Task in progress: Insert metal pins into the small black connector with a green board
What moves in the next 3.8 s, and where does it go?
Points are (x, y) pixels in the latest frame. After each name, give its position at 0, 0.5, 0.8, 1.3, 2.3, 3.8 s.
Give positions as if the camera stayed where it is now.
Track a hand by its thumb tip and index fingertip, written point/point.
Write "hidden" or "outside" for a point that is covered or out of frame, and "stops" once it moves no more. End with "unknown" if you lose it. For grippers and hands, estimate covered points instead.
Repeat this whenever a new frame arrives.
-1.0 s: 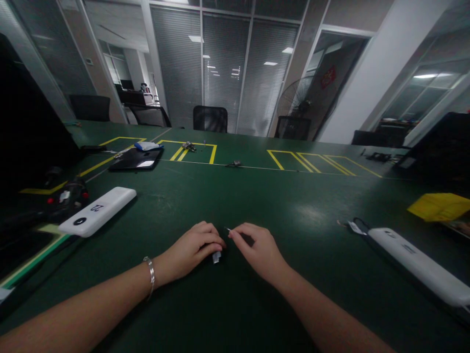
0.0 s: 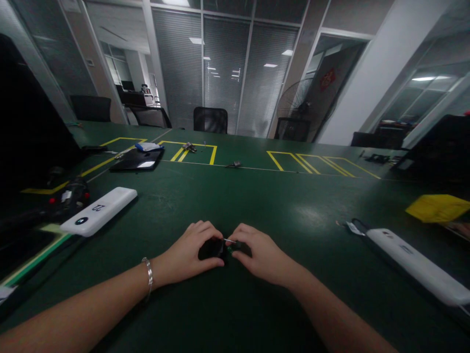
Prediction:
small black connector with green board: (222, 248) (221, 238) (221, 240) (218, 241) (218, 241) (220, 236)
left hand: (223, 265)/(224, 244) (223, 254)/(226, 233) (224, 257)/(225, 236) (224, 256)/(223, 237) (222, 247)/(229, 236) (223, 246)/(228, 233)
right hand: (236, 255)/(226, 248) (228, 246)/(226, 237) (226, 244)/(224, 235) (224, 248)/(220, 238) (220, 252)/(217, 238) (228, 243)/(222, 232)

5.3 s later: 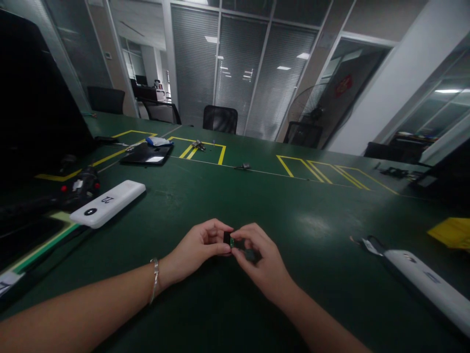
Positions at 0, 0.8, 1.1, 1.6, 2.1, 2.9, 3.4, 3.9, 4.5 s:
small dark-handled screwdriver: (246, 253) (246, 249) (245, 250) (244, 254) (252, 244) (248, 246) stops
left hand: (232, 249)/(235, 233) (232, 251)/(234, 235) (233, 251)/(236, 236) (228, 253)/(235, 239) (231, 244)/(237, 229) (226, 241)/(235, 230) (229, 238)/(234, 225) (229, 242)/(236, 230) (229, 245)/(239, 236)
right hand: (239, 250)/(231, 239) (234, 250)/(228, 242) (233, 250)/(226, 241) (232, 254)/(224, 239) (237, 245)/(237, 231) (240, 243)/(234, 249) (239, 244)/(232, 249) (240, 244)/(234, 249) (240, 245)/(237, 253)

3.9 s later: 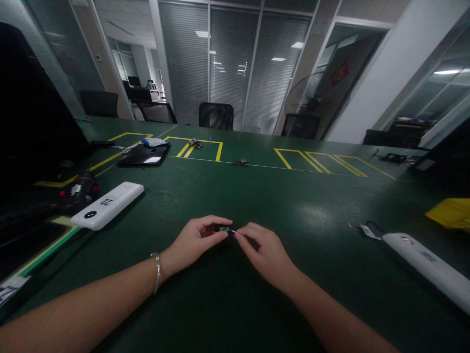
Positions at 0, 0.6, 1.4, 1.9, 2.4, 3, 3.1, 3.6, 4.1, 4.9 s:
small black connector with green board: (225, 230) (226, 234) (224, 235) (216, 223) (225, 232) (225, 236) (226, 237) (225, 232) (228, 237) (234, 247)
left hand: (227, 235)/(234, 223) (228, 238)/(237, 229) (227, 240)/(233, 228) (225, 228)/(224, 220) (228, 239)/(233, 223) (229, 241)/(237, 231) (230, 242)/(238, 232) (227, 235)/(232, 227) (231, 249)/(243, 248) (242, 269)/(233, 245)

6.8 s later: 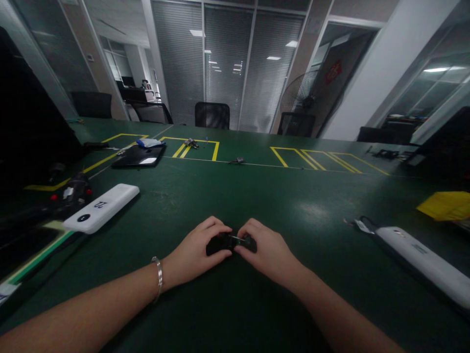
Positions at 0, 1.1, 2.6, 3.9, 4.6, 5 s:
small black connector with green board: (227, 242) (228, 236) (224, 237) (224, 231) stops
left hand: (229, 253)/(236, 235) (231, 251)/(234, 230) (226, 245)/(230, 235) (224, 236)/(231, 224) (223, 236)/(234, 228) (223, 237)/(233, 230)
right hand: (240, 248)/(240, 243) (233, 244)/(231, 236) (227, 250)/(226, 235) (237, 234)/(232, 239) (236, 236)/(231, 241) (236, 236)/(231, 243)

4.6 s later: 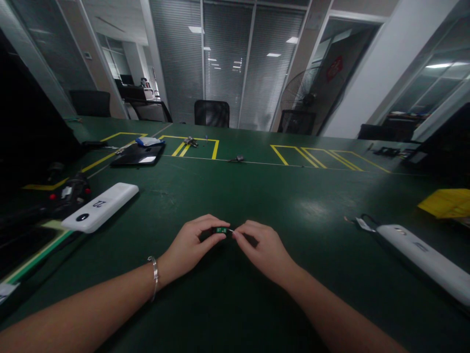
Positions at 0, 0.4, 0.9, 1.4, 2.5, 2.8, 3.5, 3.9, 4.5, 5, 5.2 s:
left hand: (224, 235)/(234, 227) (224, 236)/(233, 229) (225, 236)/(235, 229) (223, 235)/(231, 227) (223, 231)/(230, 217) (221, 230)/(233, 222) (222, 230)/(230, 224) (221, 230)/(230, 223) (224, 233)/(230, 228) stops

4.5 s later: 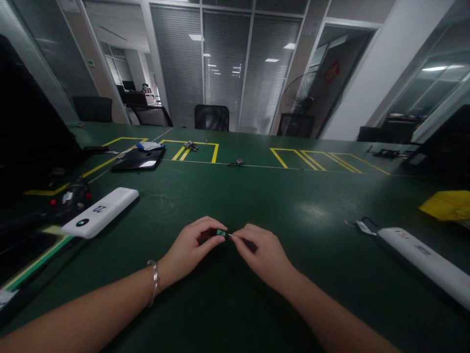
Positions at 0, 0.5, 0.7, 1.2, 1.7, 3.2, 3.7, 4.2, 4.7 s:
small black connector with green board: (221, 233) (220, 236) (221, 234) (223, 241) (225, 247) (226, 238) stops
small dark-handled screwdriver: (244, 241) (243, 244) (243, 242) (248, 235) (247, 237) (243, 242) (239, 245) (239, 248) (237, 248)
left hand: (223, 238)/(229, 232) (223, 241)/(232, 233) (223, 240)/(231, 233) (222, 243)/(231, 246) (220, 238)/(229, 240) (226, 252)/(231, 231) (228, 255)/(231, 234) (229, 248)/(233, 236) (226, 249)/(231, 236)
right hand: (236, 238)/(230, 242) (235, 241)/(228, 246) (234, 240)/(228, 245) (240, 233)/(234, 237) (238, 235)/(233, 239) (234, 244)/(233, 235) (231, 249)/(229, 240) stops

